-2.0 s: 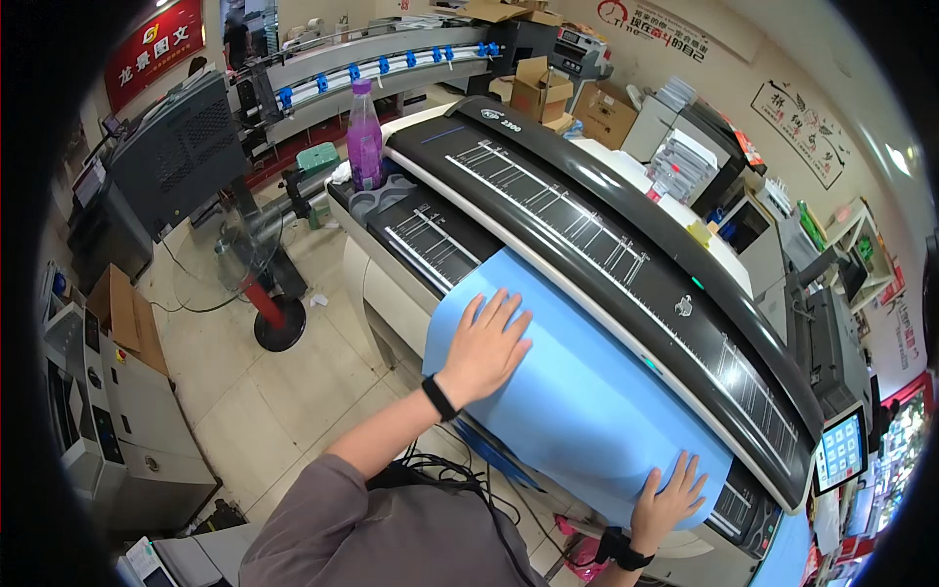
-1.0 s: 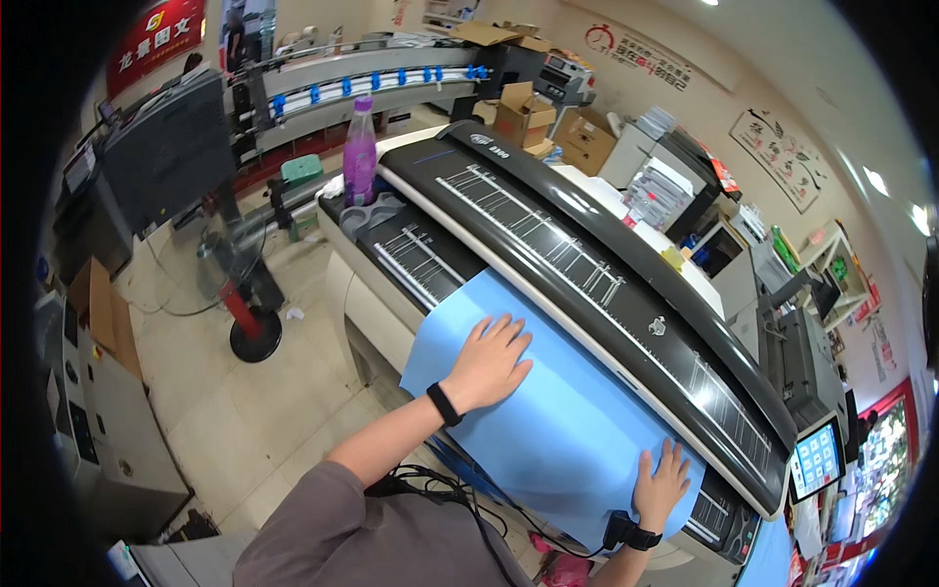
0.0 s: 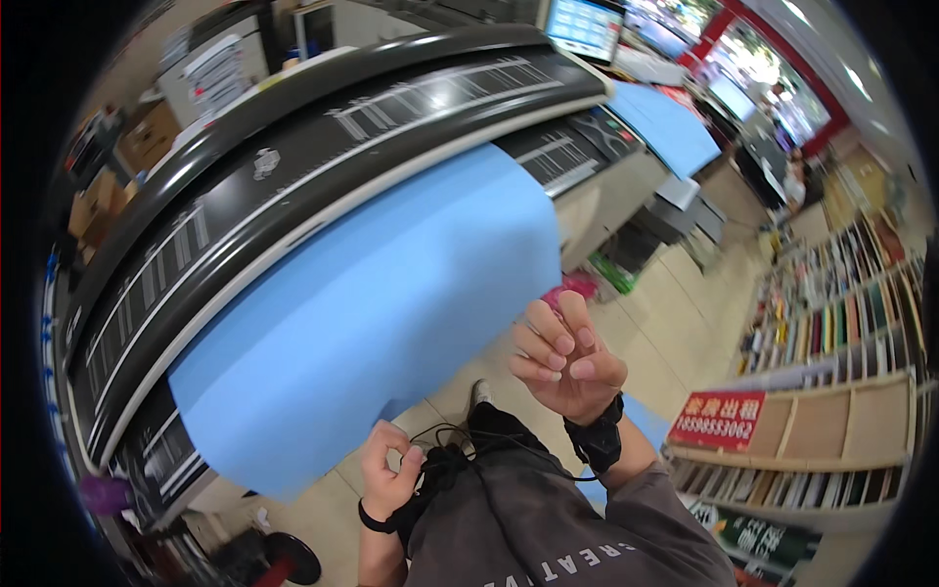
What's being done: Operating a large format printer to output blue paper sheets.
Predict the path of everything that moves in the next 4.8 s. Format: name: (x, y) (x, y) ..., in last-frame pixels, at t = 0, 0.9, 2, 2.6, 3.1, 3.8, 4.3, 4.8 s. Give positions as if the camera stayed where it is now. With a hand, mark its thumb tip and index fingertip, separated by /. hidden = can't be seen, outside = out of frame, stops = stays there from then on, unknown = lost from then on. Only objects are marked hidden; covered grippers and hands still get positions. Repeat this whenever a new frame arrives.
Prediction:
left hand: (418, 447)/(405, 453) (689, 356)/(685, 313) (732, 216)/(724, 178) (726, 191)/(705, 148) stops
right hand: (576, 376)/(588, 341) (761, 359)/(759, 347) (725, 227)/(723, 217) (716, 198)/(714, 190) stops

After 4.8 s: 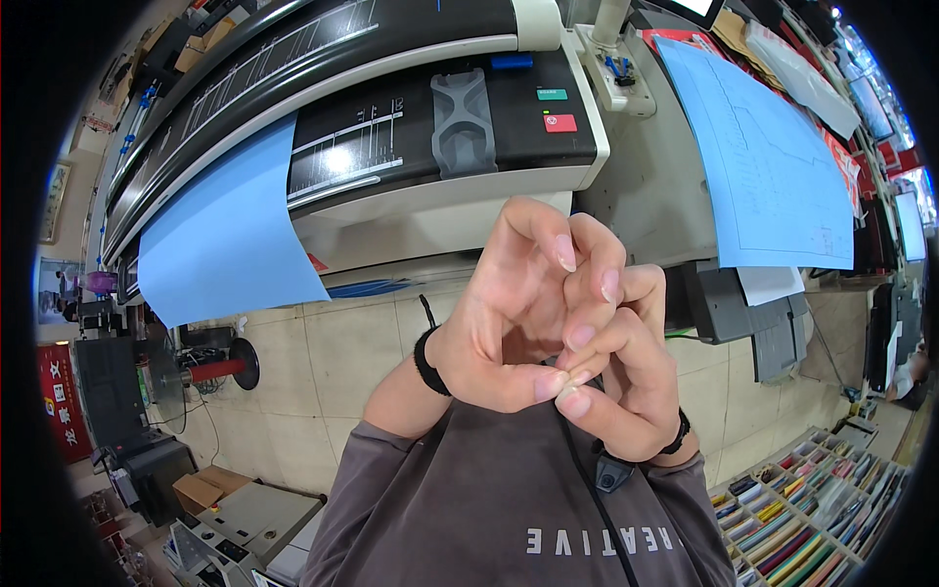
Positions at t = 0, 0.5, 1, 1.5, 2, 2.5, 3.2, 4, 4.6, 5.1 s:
large blue paper sheet: (767, 166) (767, 166) (767, 166) (767, 166) (767, 166) (767, 166) (778, 160) (750, 208) (621, 490) (520, 563)
left hand: (560, 391)/(558, 246) (565, 398)/(564, 259) (562, 402)/(552, 252) (573, 384)/(567, 260) (560, 360)/(551, 228) (506, 276)/(498, 233) (504, 311)/(508, 291) (520, 304)/(532, 281) (553, 369)/(595, 379) (415, 450)/(437, 452)
right hand: (552, 396)/(563, 377) (555, 401)/(567, 381) (545, 402)/(553, 378) (566, 391)/(567, 369) (585, 385)/(555, 335) (696, 261)/(711, 231) (749, 264)/(745, 246) (777, 354)/(785, 354) outside outside

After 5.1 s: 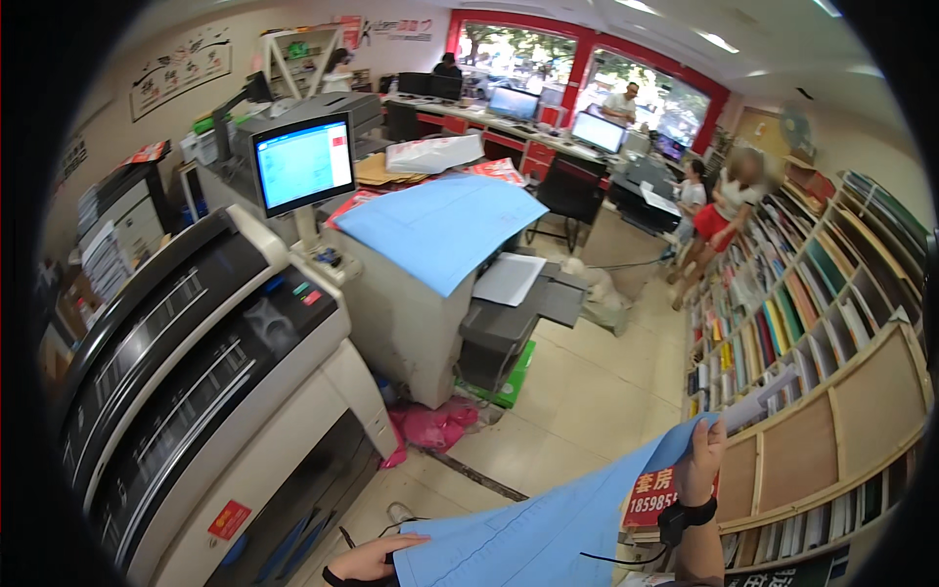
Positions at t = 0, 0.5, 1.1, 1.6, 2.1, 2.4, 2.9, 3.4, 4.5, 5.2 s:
large blue paper sheet: (550, 531) (377, 545) outside (171, 521) (161, 520) (151, 524) (147, 515) (148, 513) (148, 510) (164, 491)
left hand: (409, 561)/(425, 550) (304, 566)/(298, 563) unknown
right hand: (700, 422)/(696, 423) (431, 529)/(405, 494) (147, 543)/(140, 547) (201, 405)/(209, 413) (199, 459)/(187, 430) (182, 487)/(167, 454) (179, 491)/(167, 460) (167, 473)/(154, 445) (204, 552)/(175, 523) (299, 567)/(268, 530)

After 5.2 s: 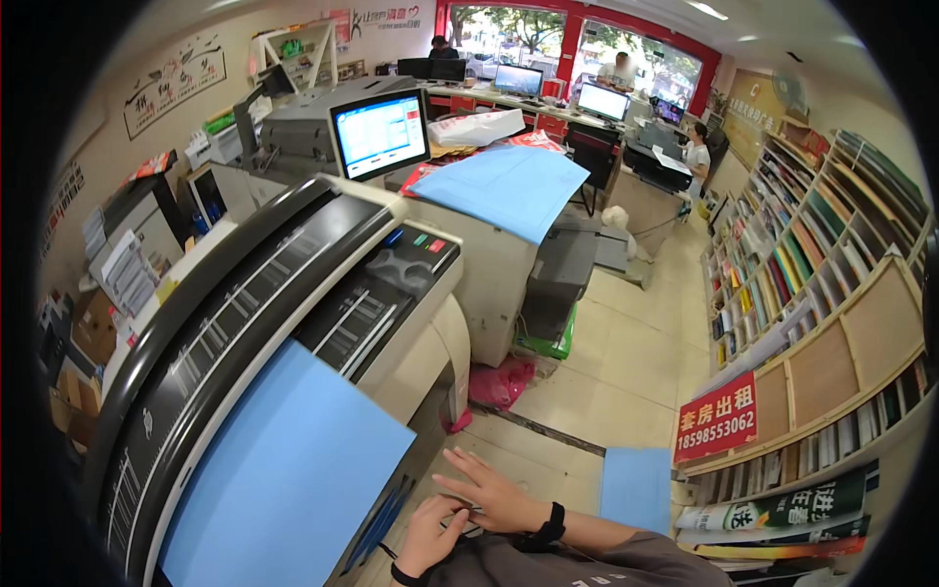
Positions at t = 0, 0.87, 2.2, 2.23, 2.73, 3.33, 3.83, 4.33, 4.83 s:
large blue paper sheet: (506, 186) (506, 186) (506, 186) (506, 186) (514, 190) (514, 188) (513, 189) (513, 190) (541, 211)
left hand: (465, 514)/(465, 509) (586, 359)/(584, 356) (532, 247)/(530, 240) (532, 246)/(530, 239) (533, 236)/(534, 233) (536, 233)/(536, 230) (535, 236)/(534, 234) (530, 228)/(522, 218) (598, 253)/(595, 246)
right hand: (460, 511)/(435, 475) (636, 405)/(646, 376) (609, 280)/(604, 262) (609, 281)/(604, 262) unknown

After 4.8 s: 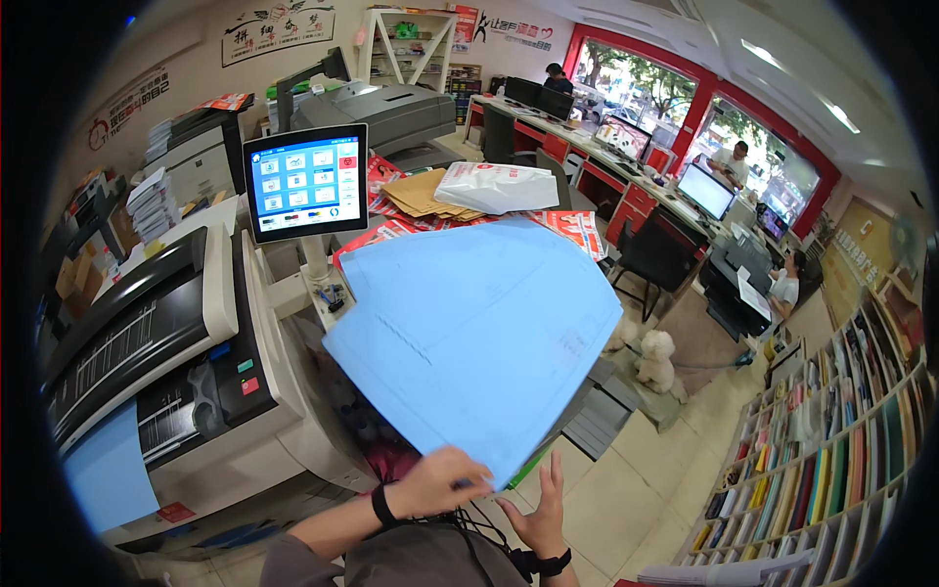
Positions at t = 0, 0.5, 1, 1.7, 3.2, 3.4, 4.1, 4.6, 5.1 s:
large blue paper sheet: (477, 360) (538, 413) (587, 488) outside (106, 417) (117, 418) (124, 456) (128, 479) (125, 475)
left hand: (482, 490)/(484, 477) (413, 483)/(424, 471) (444, 540)/(446, 531) outside unknown
right hand: (502, 500)/(534, 465) (656, 506)/(653, 501) (735, 498)/(727, 520) (449, 543)/(442, 511) (138, 468)/(154, 442) (164, 501)/(179, 479) (114, 474)/(108, 443) (130, 506)/(119, 479) (120, 481)/(113, 452)

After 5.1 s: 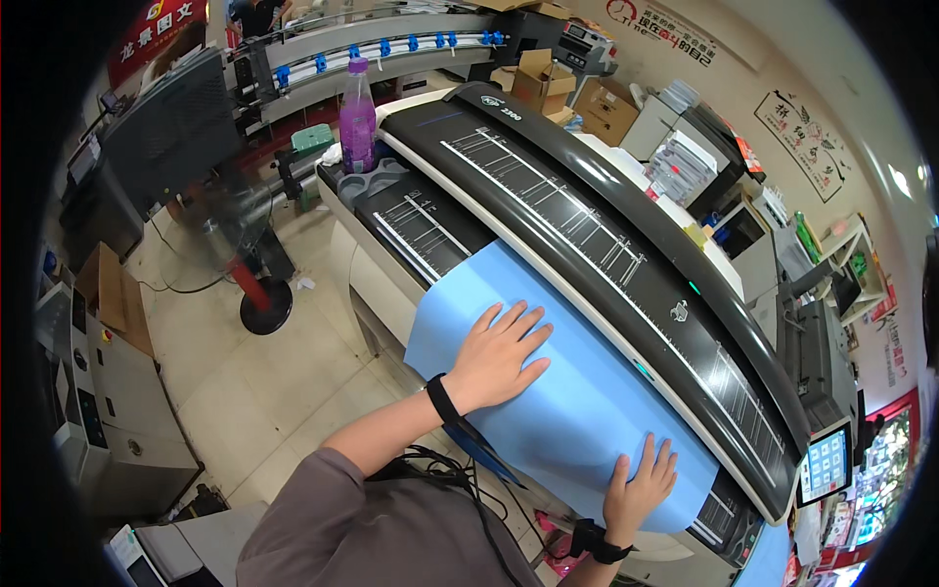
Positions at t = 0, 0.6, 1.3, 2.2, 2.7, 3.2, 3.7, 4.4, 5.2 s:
large blue paper sheet: (560, 389) (560, 391) (560, 385) (568, 418) stops
left hand: (543, 363)/(546, 328) (542, 375)/(547, 336) (546, 417)/(559, 390) (489, 523)/(502, 509) outside outside outside outside outside
right hand: (620, 460)/(650, 440) (619, 458)/(648, 438) (631, 437)/(659, 420) (487, 506)/(532, 482) outside outside outside outside outside

